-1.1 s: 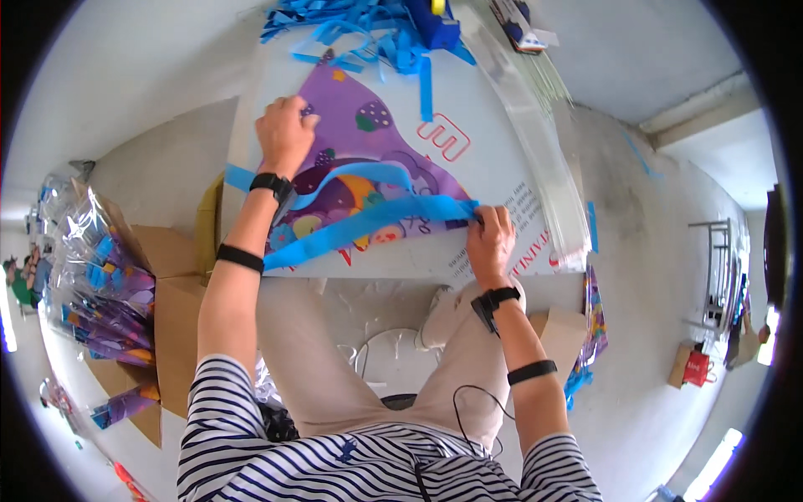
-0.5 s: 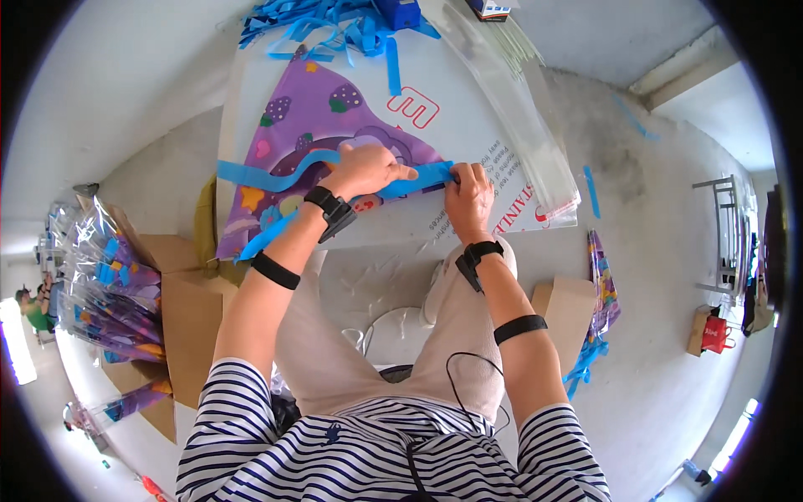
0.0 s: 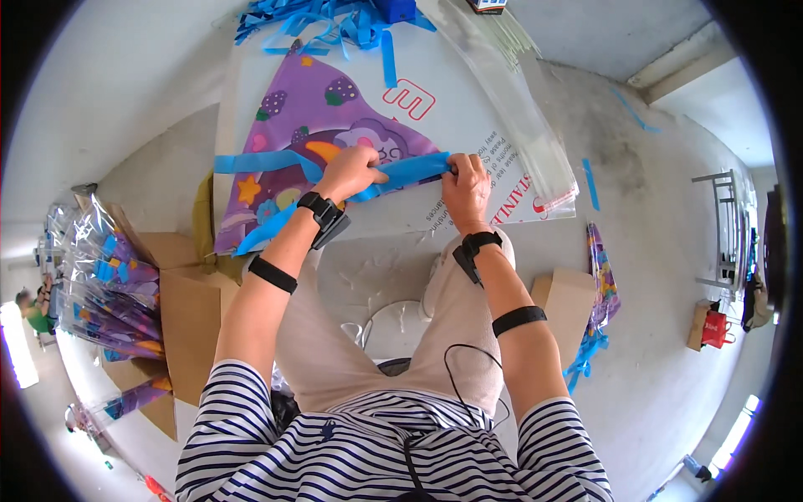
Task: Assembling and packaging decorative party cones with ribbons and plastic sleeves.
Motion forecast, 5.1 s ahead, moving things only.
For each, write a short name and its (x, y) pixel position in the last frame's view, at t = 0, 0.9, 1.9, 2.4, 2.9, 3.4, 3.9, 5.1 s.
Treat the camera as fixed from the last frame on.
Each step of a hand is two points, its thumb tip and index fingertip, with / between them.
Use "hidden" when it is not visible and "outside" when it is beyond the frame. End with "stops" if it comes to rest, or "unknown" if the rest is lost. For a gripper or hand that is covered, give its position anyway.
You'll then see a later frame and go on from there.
long blue ribbon: (351, 188) (330, 181) (314, 216) stops
left hand: (384, 179)/(366, 174) (387, 183)/(374, 177) (241, 211)/(232, 206) (280, 237)/(273, 232) (272, 221)/(261, 219) (268, 221)/(253, 207) (264, 215)/(244, 206) (242, 185)/(235, 185)
right hand: (450, 175)/(450, 163) (407, 165)/(408, 150) (414, 158)/(420, 150) (414, 157)/(420, 148) (413, 155)/(418, 147) (412, 156)/(419, 148) stops

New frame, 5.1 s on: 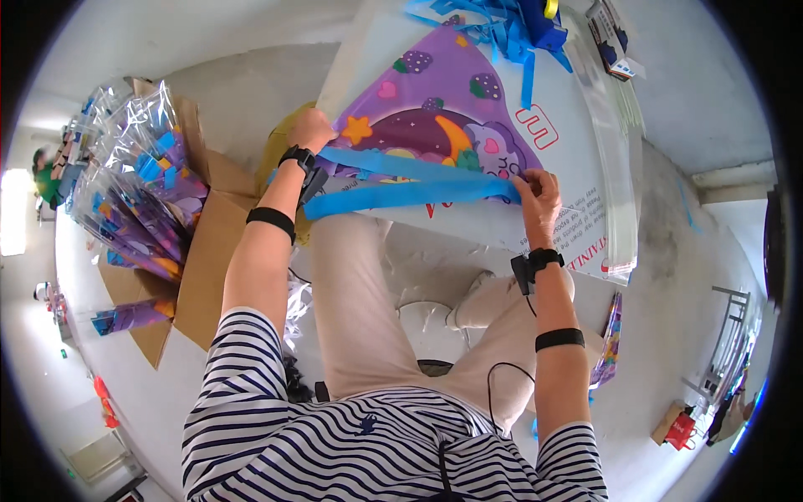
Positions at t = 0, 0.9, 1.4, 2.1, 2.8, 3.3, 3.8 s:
long blue ribbon: (412, 191) (415, 171) (418, 173) (418, 183) (417, 171) stops
left hand: (334, 134)/(327, 131) (375, 160)/(370, 152) (374, 159)/(370, 149) (390, 188)/(384, 182) (386, 159)/(387, 155) (387, 155)/(384, 154) (391, 159)/(396, 156)

